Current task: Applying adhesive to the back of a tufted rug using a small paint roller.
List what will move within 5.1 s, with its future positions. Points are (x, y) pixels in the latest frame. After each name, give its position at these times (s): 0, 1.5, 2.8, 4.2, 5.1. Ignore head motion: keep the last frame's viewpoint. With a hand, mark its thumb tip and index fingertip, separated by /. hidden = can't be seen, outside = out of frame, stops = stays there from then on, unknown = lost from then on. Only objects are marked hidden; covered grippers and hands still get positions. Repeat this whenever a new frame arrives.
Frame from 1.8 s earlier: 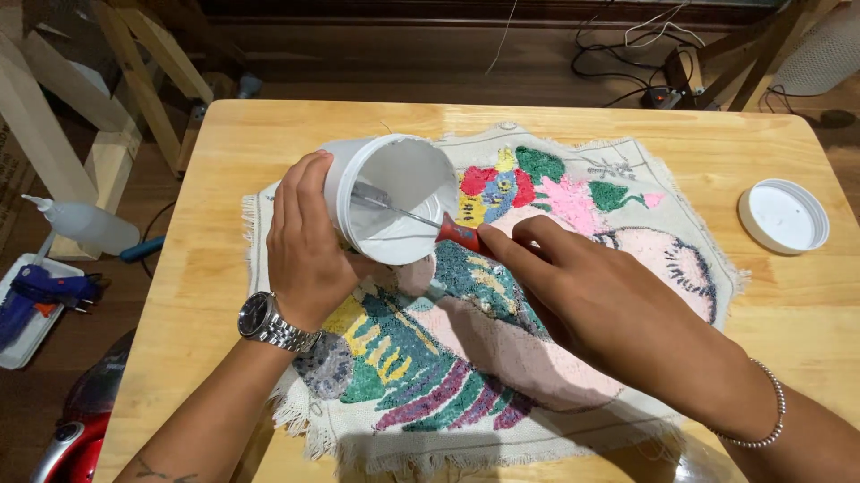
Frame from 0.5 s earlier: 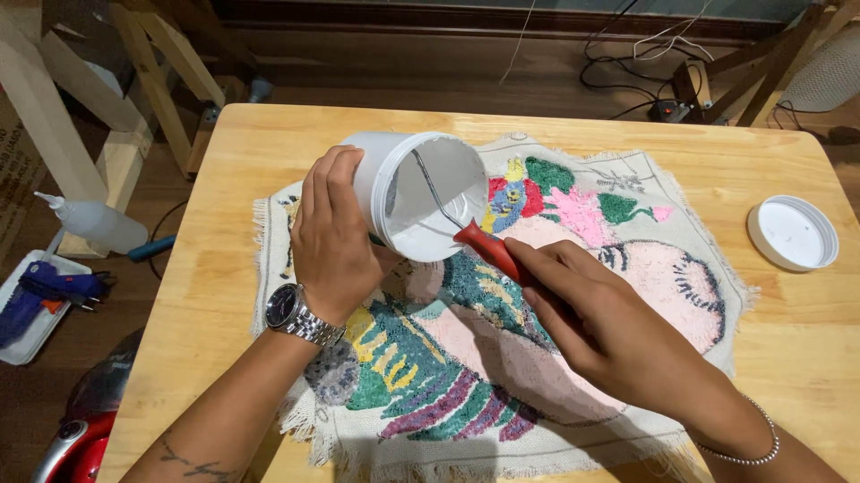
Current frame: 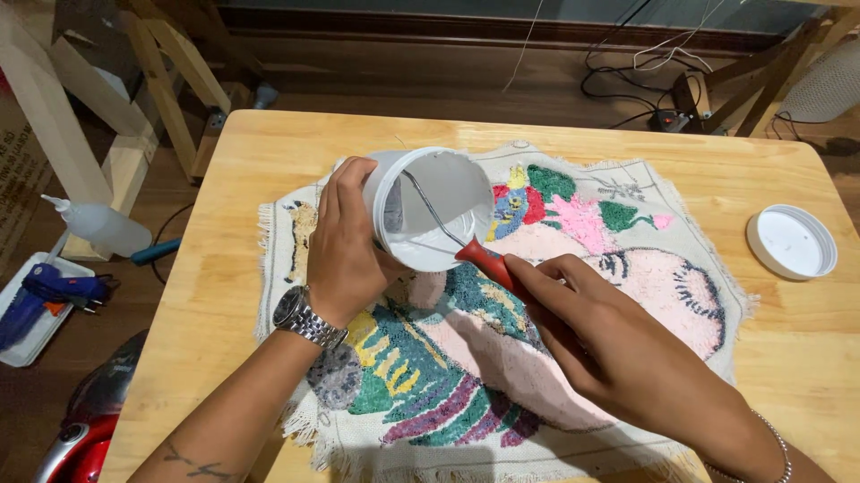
white plastic glue tub: (419, 208) (361, 170) (363, 168) (362, 165) (345, 160)
small paint roller with red handle: (469, 251) (587, 231) (544, 217) (586, 261) (552, 234)
left hand: (416, 245)/(371, 159) (389, 221)/(309, 155) (394, 226)/(315, 154) (395, 224)/(316, 153) (383, 220)/(298, 148)
right hand: (533, 325)/(507, 257) (626, 275)/(607, 256) (570, 264)/(567, 235) (622, 309)/(610, 284) (589, 277)/(575, 255)

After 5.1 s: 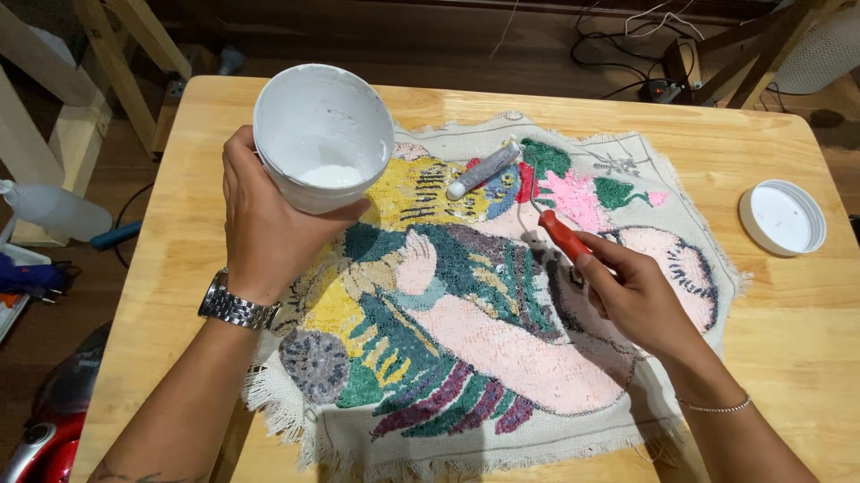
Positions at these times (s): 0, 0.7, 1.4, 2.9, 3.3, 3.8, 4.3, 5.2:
white plastic glue tub: (322, 141) (321, 150) (311, 149) (291, 142) (279, 139) (276, 137) (287, 134) (289, 132)
small paint roller with red handle: (546, 217) (541, 199) (513, 205) (532, 241) (482, 239) (488, 234) (541, 244) (532, 209)
left hand: (367, 207)/(269, 129) (365, 213)/(268, 139) (356, 215)/(257, 142) (344, 207)/(236, 133) (336, 205)/(225, 130) (335, 204)/(225, 129) (344, 201)/(231, 123) (347, 202)/(240, 124)
right hand: (584, 262)/(570, 238) (576, 243)/(562, 221) (546, 245)/(533, 223) (573, 284)/(554, 260) (521, 282)/(504, 255) (530, 277)/(514, 251) (585, 288)/(566, 263) (581, 241)/(559, 224)

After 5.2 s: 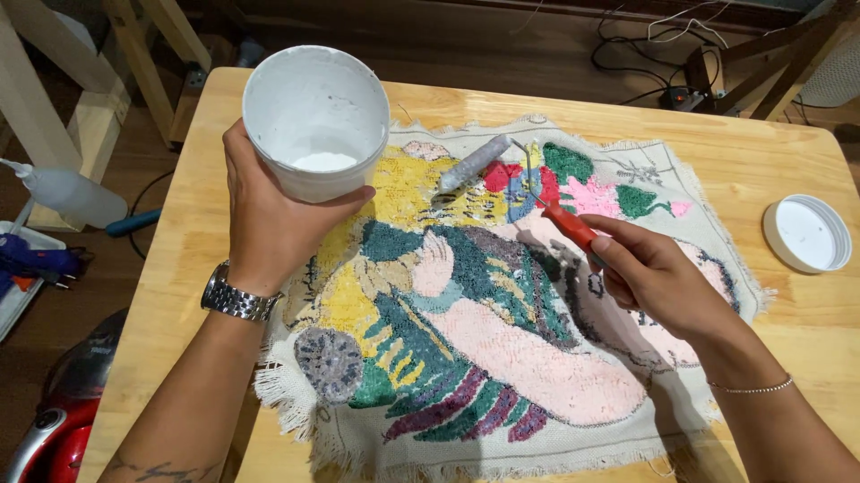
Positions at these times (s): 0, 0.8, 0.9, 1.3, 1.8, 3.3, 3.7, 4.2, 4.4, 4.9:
white plastic glue tub: (316, 125) (314, 125) (316, 124) (317, 124) (316, 119) (339, 129) (352, 135) (359, 134) (352, 132) (345, 134)
small paint roller with red handle: (551, 211) (619, 189) (622, 181) (606, 194) (619, 200) (535, 226) (531, 247) (498, 227) (499, 271) (486, 242)
left hand: (369, 196)/(268, 114) (371, 194)/(272, 116) (372, 193)/(274, 116) (373, 191)/(276, 115) (374, 189)/(278, 114) (388, 198)/(294, 119) (396, 204)/(309, 119) (399, 206)/(312, 118) (396, 204)/(307, 115) (389, 204)/(301, 121)
right hand: (600, 244)/(576, 226) (683, 209)/(660, 191) (681, 192)/(664, 179) (662, 203)/(639, 182) (671, 213)/(642, 194) (561, 305)/(532, 249) (559, 321)/(527, 267) (523, 305)/(497, 255) (529, 343)/(493, 288) (514, 317)/(487, 267)

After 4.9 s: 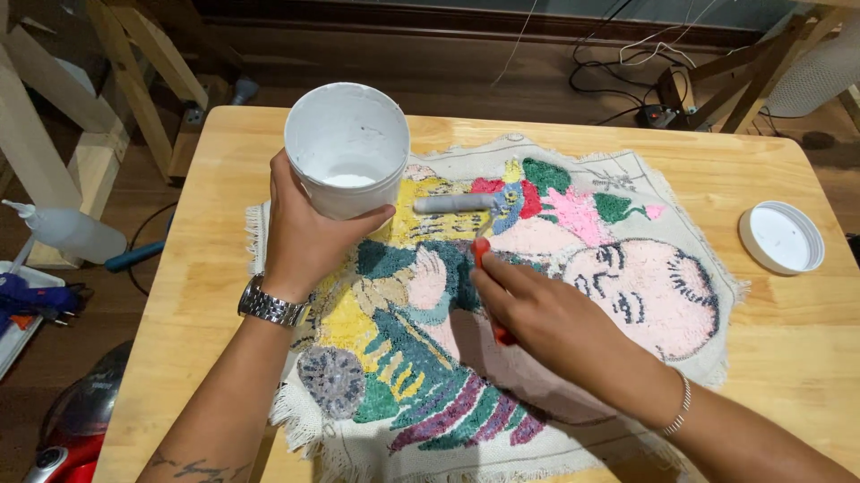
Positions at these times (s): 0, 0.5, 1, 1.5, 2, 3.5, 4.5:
white plastic glue tub: (347, 152) (342, 152) (345, 150) (348, 152) (339, 149) (317, 165) (290, 164)
small paint roller with red handle: (480, 246) (475, 222) (466, 213) (476, 222) (483, 224) (488, 268) (494, 276)
left hand: (389, 213)/(307, 142) (387, 215)/(304, 144) (388, 213)/(306, 144) (391, 214)/(309, 142) (385, 212)/(301, 146) (369, 220)/(285, 157) (347, 216)/(256, 158)
right hand: (510, 314)/(482, 268) (506, 294)/(477, 248) (492, 281)/(468, 237) (517, 294)/(478, 247) (518, 288)/(479, 246) (517, 333)/(487, 285) (528, 340)/(491, 289)

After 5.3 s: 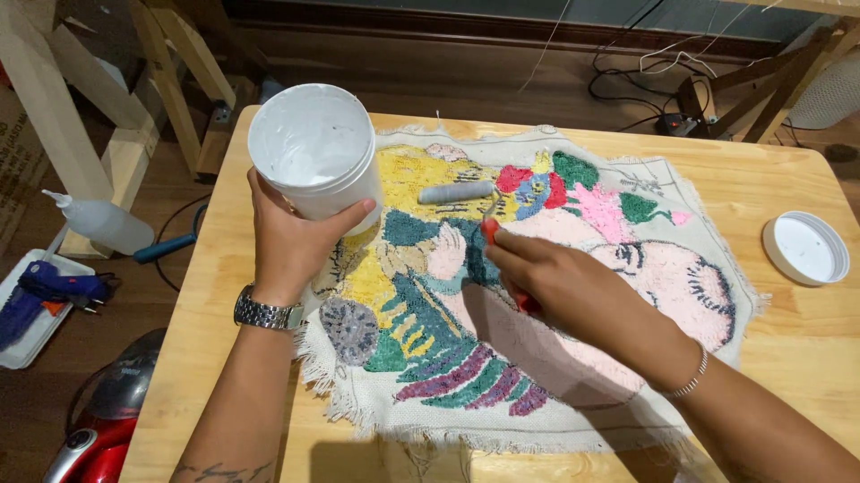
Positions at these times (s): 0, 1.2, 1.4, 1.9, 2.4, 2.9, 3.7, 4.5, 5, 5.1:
white plastic glue tub: (316, 157) (254, 151) (249, 147) (256, 144) (257, 145) (258, 147) (293, 150) (309, 148) (351, 159) (350, 159)
small paint roller with red handle: (489, 225) (460, 195) (465, 220) (458, 195) (456, 264) (440, 272) (479, 258) (531, 311) (622, 271) (637, 299)
left hand: (370, 206)/(286, 152) (317, 190)/(232, 136) (315, 188)/(233, 136) (319, 187)/(235, 135) (319, 186)/(238, 134) (317, 188)/(238, 137) (351, 196)/(275, 130) (365, 199)/(290, 134) (397, 217)/(328, 140) (395, 216)/(327, 140)
right hand: (528, 294)/(490, 251) (501, 253)/(461, 217) (505, 279)/(462, 240) (487, 249)/(459, 215) (519, 338)/(463, 289) (493, 334)/(443, 293) (528, 334)/(483, 284) (598, 382)/(551, 333) (662, 350)/(634, 298) (692, 379)/(654, 324)

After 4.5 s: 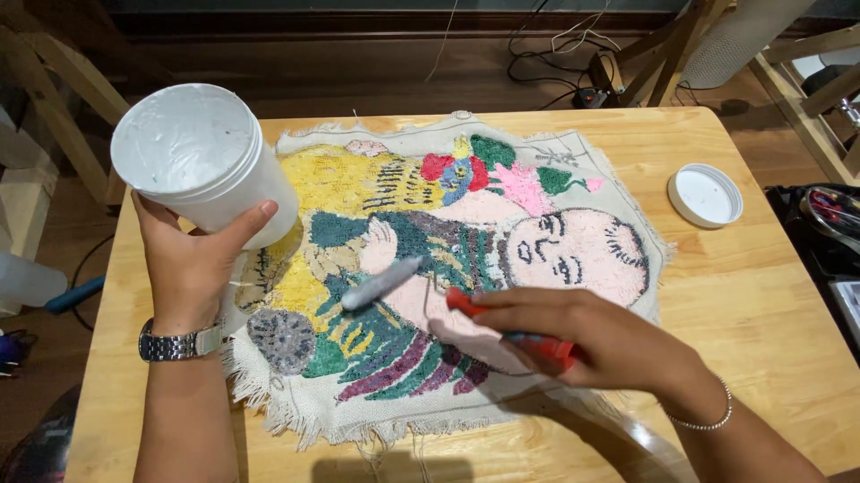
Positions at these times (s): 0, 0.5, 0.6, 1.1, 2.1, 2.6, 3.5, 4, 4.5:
white plastic glue tub: (202, 164) (251, 170) (249, 170) (260, 165) (320, 185) (315, 185) (327, 186) stops
small paint roller with red handle: (454, 297) (537, 244) (553, 269) (552, 214) (515, 245) (558, 229) (552, 229) (537, 221) (475, 214)
left hand: (274, 210)/(178, 151) (311, 224)/(223, 154) (310, 223)/(221, 154) (314, 224)/(229, 151) (337, 242)/(264, 145) (334, 242)/(257, 146) (342, 244)/(272, 147) stops
right hand: (525, 353)/(474, 315) (582, 312)/(550, 268) (609, 335)/(570, 289) (619, 259)/(595, 233) (555, 311)/(551, 251) (599, 287)/(590, 236) (596, 239)/(580, 226) (578, 232)/(560, 215) (518, 223)/(501, 207)

